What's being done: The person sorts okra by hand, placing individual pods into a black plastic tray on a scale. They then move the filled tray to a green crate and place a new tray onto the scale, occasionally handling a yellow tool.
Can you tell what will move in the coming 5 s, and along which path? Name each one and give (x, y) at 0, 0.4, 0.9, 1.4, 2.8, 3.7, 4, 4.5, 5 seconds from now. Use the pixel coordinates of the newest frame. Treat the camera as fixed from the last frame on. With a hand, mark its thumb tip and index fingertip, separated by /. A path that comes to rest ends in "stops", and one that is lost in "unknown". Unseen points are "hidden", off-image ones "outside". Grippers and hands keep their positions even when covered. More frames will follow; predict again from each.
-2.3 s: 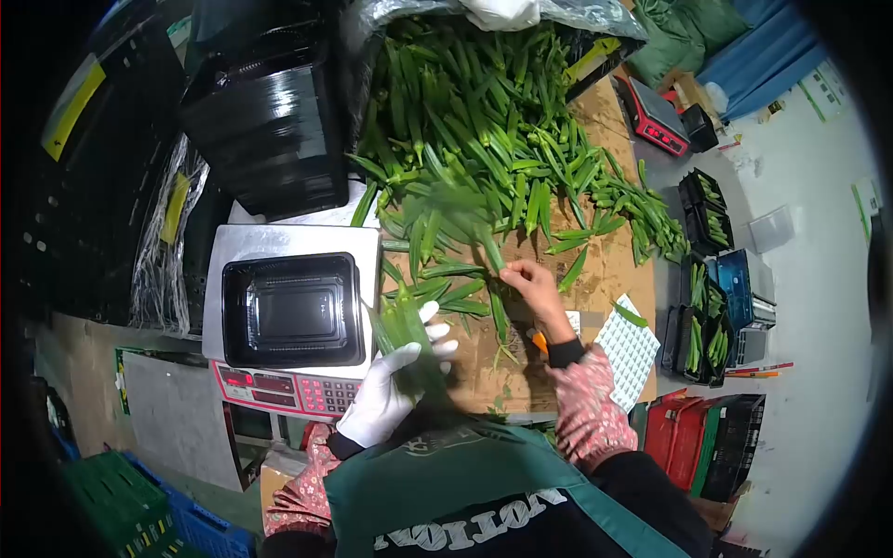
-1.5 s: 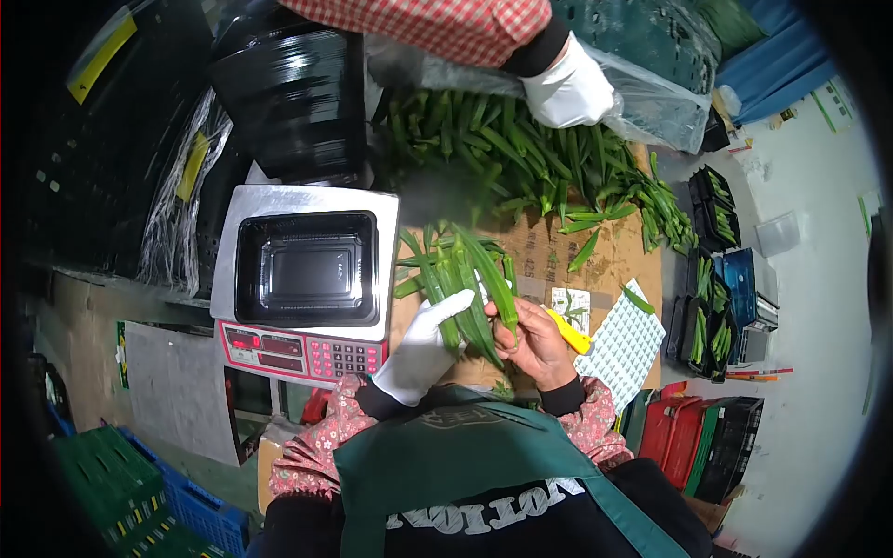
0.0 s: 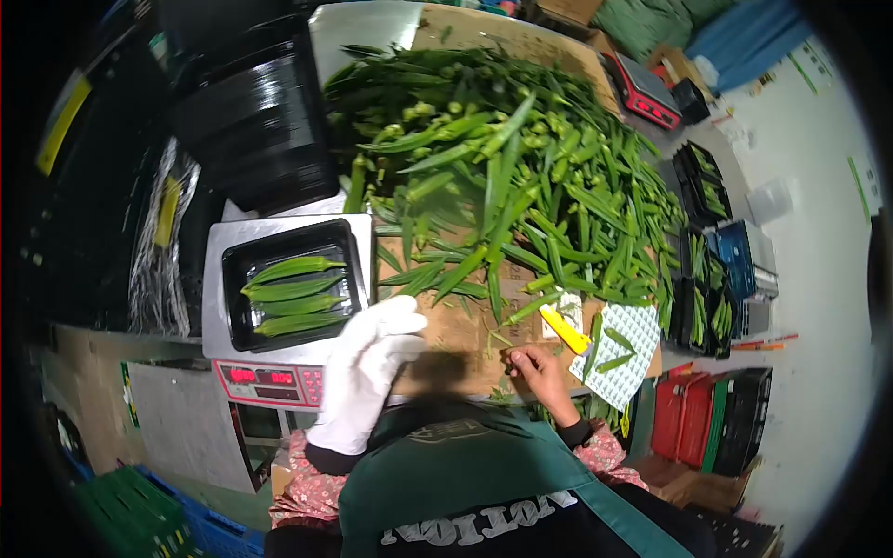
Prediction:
bunch of okra pods: hidden hidden (449, 331) (444, 348) (460, 359) (440, 351) (441, 358) (440, 345) (368, 282)
left hand: (374, 319)/(400, 300) (470, 342)/(488, 340) (475, 328)/(492, 328) (461, 336)/(472, 342) (451, 324)/(488, 321) (443, 344)/(455, 323) (424, 348)/(453, 329) (425, 363)/(425, 336) (224, 380)/(246, 355)
right hand: (515, 355)/(509, 356) (551, 312)/(544, 291) (500, 359)/(500, 345) (596, 329)/(606, 335) (617, 332)/(620, 333) (546, 371)/(560, 363) (489, 348)/(492, 345) (425, 359)/(443, 324) (345, 332)/(350, 258)

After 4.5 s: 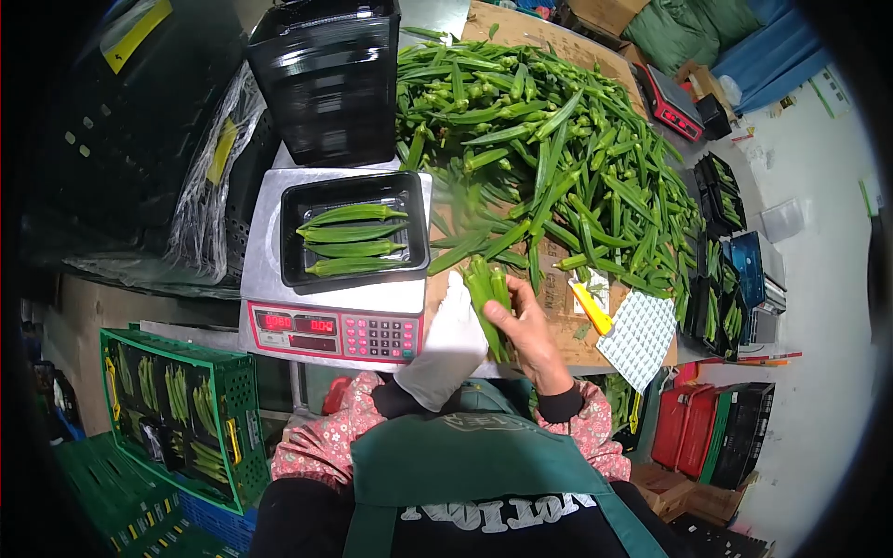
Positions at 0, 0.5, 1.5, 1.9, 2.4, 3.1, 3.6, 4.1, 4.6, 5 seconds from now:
bunch of okra pods: (488, 301) (446, 224) (346, 245) stops
left hand: (477, 314)/(480, 287) (287, 296)/(314, 275) (320, 257)/(322, 243) (467, 339)/(471, 331) (334, 239)/(327, 233) (205, 333)/(180, 302) (308, 250)/(304, 226) (308, 249)/(306, 231) (381, 271)/(391, 264) (489, 327)/(490, 276)
right hand: (482, 305)/(496, 278) (422, 261)/(431, 197) (416, 237)/(423, 233) (515, 262)/(519, 262) (517, 264)/(518, 265) (525, 266)/(532, 251) (486, 257)/(486, 253) (523, 249)/(523, 247) (456, 267)/(447, 251) (494, 329)/(500, 303)

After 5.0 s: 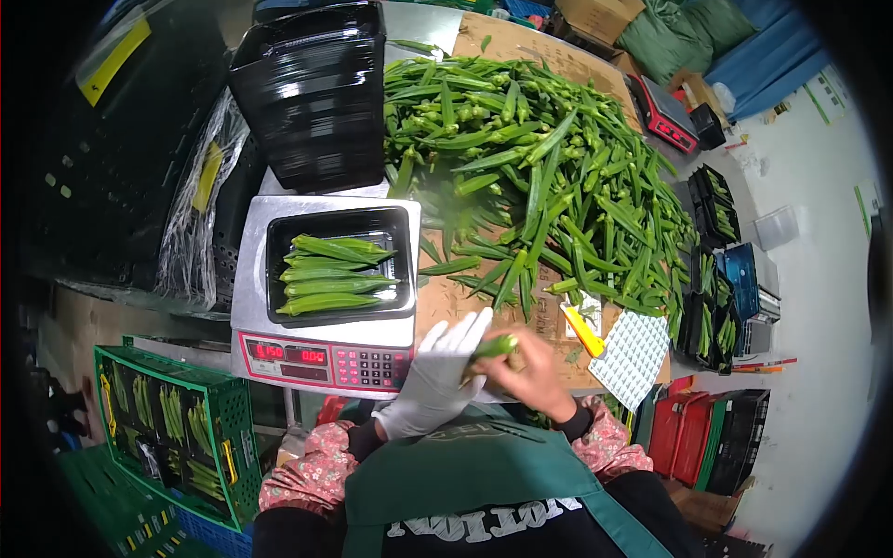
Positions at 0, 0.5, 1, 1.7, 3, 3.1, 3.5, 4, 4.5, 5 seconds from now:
pair of okra pods: (493, 347) (474, 324) (485, 329) (337, 243) (337, 243) (337, 243) hidden hidden hidden hidden
single okra pod: hidden hidden hidden hidden (318, 234) (318, 234) (297, 239) (403, 346) hidden hidden
left hand: (478, 364)/(479, 315) (463, 307)/(501, 307) (487, 353)/(498, 324) (195, 251)/(204, 229) (227, 309)/(230, 301) (233, 307)/(237, 301) (233, 299)/(235, 290) (411, 362)/(420, 327) (345, 378)/(354, 371) (265, 306)/(260, 295)
right hand: (483, 366)/(489, 339) (516, 288)/(539, 266) (515, 347)/(516, 331) (535, 344)/(533, 336) (362, 271)/(362, 262) (345, 257)/(351, 252) (323, 248)/(335, 237) (432, 374)/(433, 352) (509, 287)/(515, 279) (398, 257)/(403, 264)

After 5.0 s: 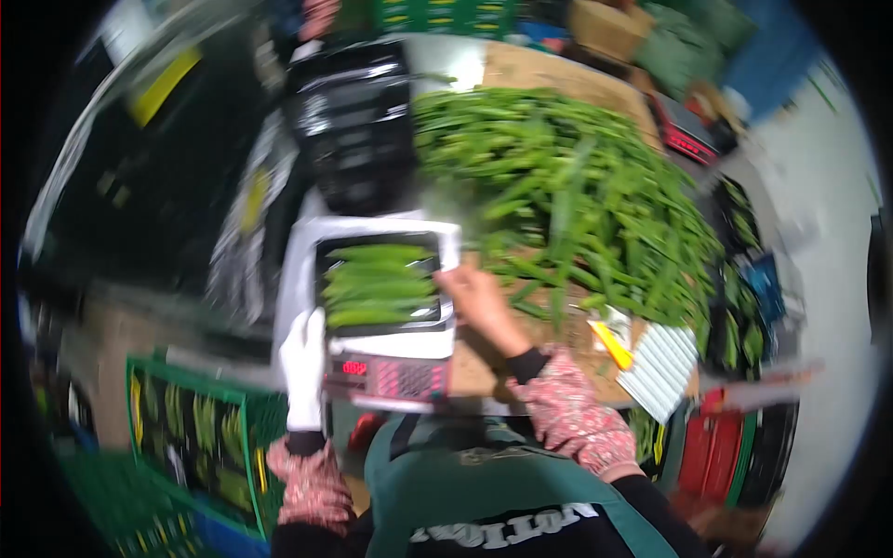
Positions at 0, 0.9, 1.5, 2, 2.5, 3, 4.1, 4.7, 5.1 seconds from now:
black plastic tray: (380, 282) (765, 332) (760, 340) stops
left hand: (314, 316)/(308, 307) (570, 311)/(566, 301) (393, 96)/(391, 67) (364, 77)/(369, 63) (324, 43)/(326, 45) (357, 330)/(367, 307) (535, 316)/(543, 309) (530, 317)/(535, 314) (529, 319)/(539, 320)
right hand: (439, 274)/(443, 281) (762, 358)/(761, 363) (734, 384)/(730, 380) (699, 398)/(696, 393) (631, 389)/(622, 389) (547, 285)/(549, 280) (553, 333)/(556, 333) (576, 327)/(581, 316) (627, 276)/(636, 265)

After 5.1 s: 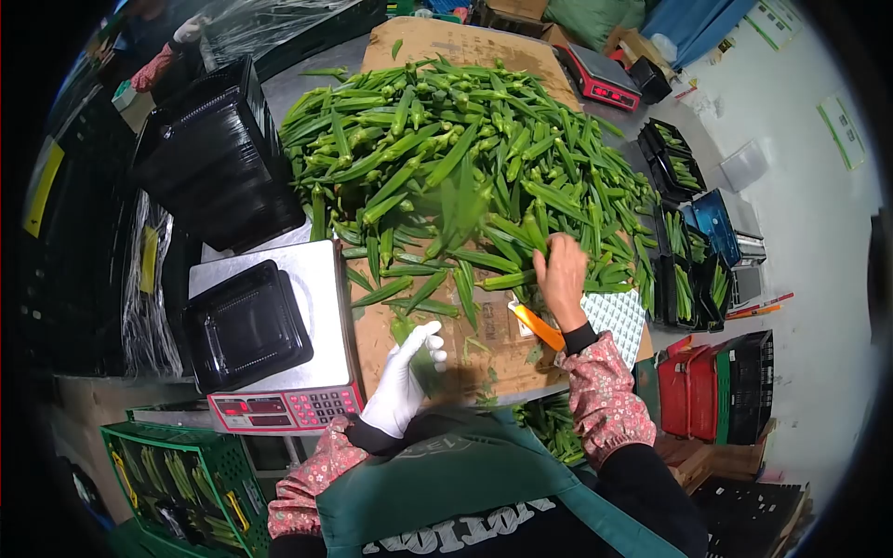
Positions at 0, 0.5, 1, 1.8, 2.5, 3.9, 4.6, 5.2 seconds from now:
bunch of okra pods: (416, 350) (418, 356) (419, 362) (273, 350) (250, 336) stops
bunch of okra pods: hidden hidden hidden hidden (299, 302) (435, 350) (438, 358) (424, 354)
left hand: (420, 331)/(436, 326) (423, 335)/(437, 328) (421, 349)/(439, 344) (224, 357)/(236, 331) (231, 400)/(236, 360) (429, 329)/(450, 320) (440, 341)/(453, 334) (424, 335)/(436, 322)
right hand: (539, 254)/(548, 240) (547, 216)/(545, 221) (483, 267)/(482, 246) (245, 329)/(239, 307) (299, 340)/(305, 312) (537, 301)/(540, 291) (577, 240)/(597, 245) (511, 292)/(509, 283)

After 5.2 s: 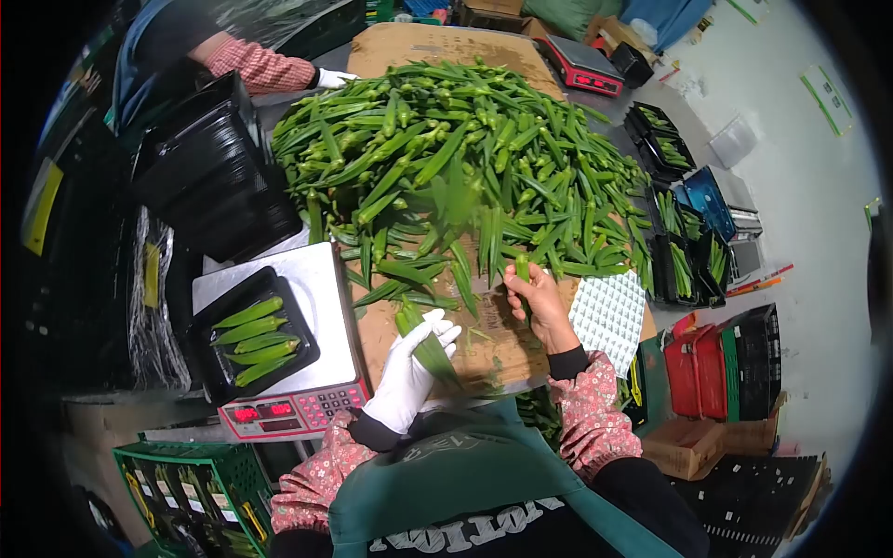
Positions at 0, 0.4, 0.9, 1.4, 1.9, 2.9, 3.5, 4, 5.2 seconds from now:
bunch of okra pods: (427, 345) (418, 356) (434, 335) (412, 295) (259, 315) (254, 331) (254, 331) (254, 331) hidden
pair of okra pods: hidden hidden hidden hidden hidden hidden (433, 323) (242, 341) (221, 340)
left hand: (425, 325)/(436, 312) (409, 344)/(421, 333) (385, 336)/(404, 318) (337, 386)/(353, 363) (186, 430)/(188, 411) (402, 378)/(414, 371) (403, 330)/(418, 308) (261, 367)/(225, 309) (207, 361)/(201, 347)
right hand: (508, 278)/(505, 270) (391, 277)/(401, 257) (397, 336)/(400, 308) (341, 337)/(339, 290) (218, 351)/(217, 332) (476, 238)/(506, 214) (437, 321)/(422, 296) (405, 355)/(407, 310) (382, 374)/(376, 363)

